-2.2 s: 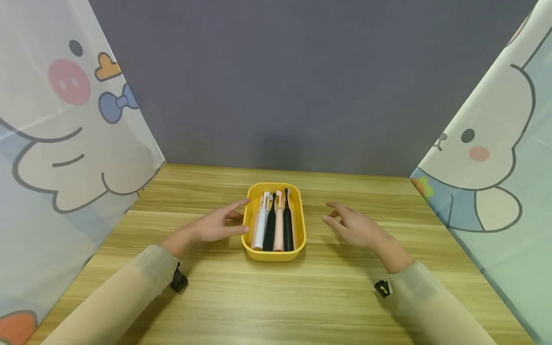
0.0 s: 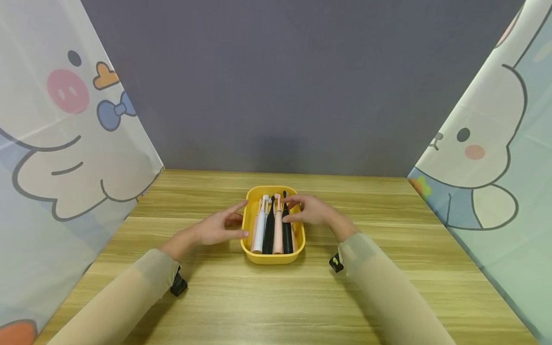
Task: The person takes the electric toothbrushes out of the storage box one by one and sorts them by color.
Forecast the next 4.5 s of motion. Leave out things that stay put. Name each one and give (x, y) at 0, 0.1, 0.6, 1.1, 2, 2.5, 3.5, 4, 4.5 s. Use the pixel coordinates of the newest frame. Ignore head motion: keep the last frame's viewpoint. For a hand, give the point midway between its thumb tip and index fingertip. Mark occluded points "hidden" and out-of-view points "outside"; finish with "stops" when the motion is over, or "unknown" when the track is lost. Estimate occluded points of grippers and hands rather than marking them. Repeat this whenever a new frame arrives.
black electric toothbrush: (287, 224) (287, 224) (286, 224) (287, 222) (286, 220) (288, 216) (289, 217) (299, 202) (312, 188)
right hand: (280, 213) (279, 213) (279, 213) (280, 209) (284, 201) (286, 210) (288, 229) (297, 211) (309, 196)

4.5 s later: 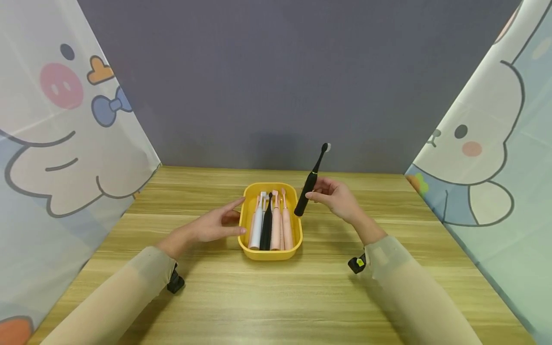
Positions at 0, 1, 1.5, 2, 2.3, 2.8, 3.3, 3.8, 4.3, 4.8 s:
black electric toothbrush: (310, 185) (331, 173) stops
right hand: (307, 193) (330, 177) (326, 174) (328, 172) (328, 172) (328, 173) (328, 172) (328, 173) (328, 173) (340, 176)

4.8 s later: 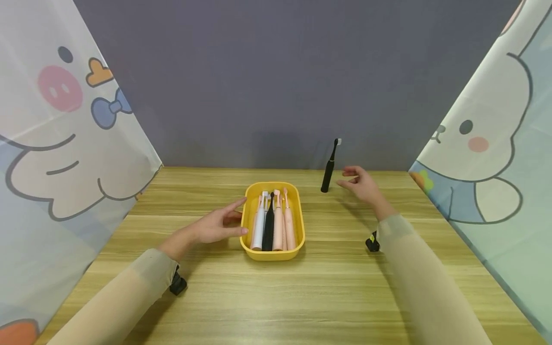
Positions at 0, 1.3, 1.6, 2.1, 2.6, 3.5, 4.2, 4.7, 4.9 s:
right hand: (343, 175) (326, 209) (316, 212) (300, 207) (283, 199) (268, 200) (264, 206) stops

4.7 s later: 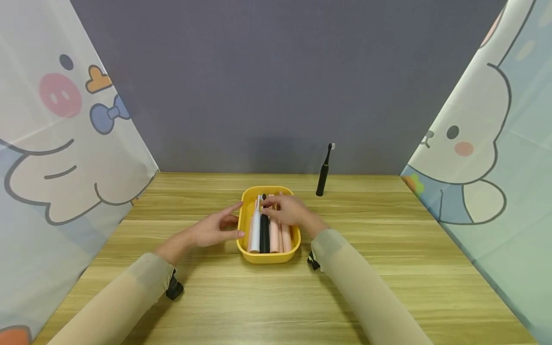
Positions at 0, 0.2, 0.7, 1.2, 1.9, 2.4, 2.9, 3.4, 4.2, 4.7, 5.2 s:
black electric toothbrush: (265, 224) (265, 223) (265, 221) (267, 218) (265, 217) (267, 216) (266, 216) (266, 216) (292, 192) (317, 184) (335, 183)
right hand: (258, 210) (259, 208) (262, 204) (265, 202) (264, 206) (265, 215) (264, 224) (264, 228) (289, 201) (315, 190) (334, 187)

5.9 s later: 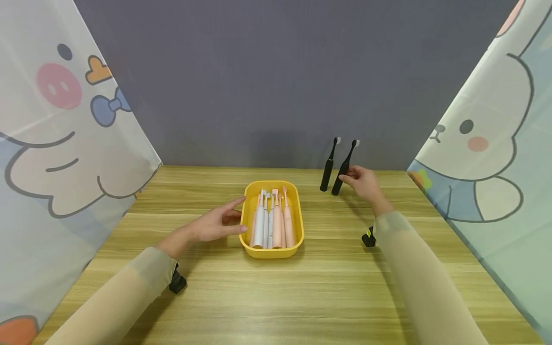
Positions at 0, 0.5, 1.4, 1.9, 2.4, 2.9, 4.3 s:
right hand: (345, 173) (343, 170) (339, 169) (340, 169) (339, 172) (343, 176) (323, 212)

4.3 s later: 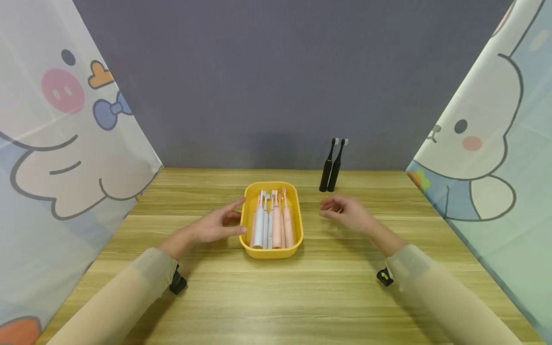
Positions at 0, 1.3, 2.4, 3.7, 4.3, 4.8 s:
right hand: (322, 212) (275, 202) (255, 204) (254, 205) (261, 197) (258, 207)

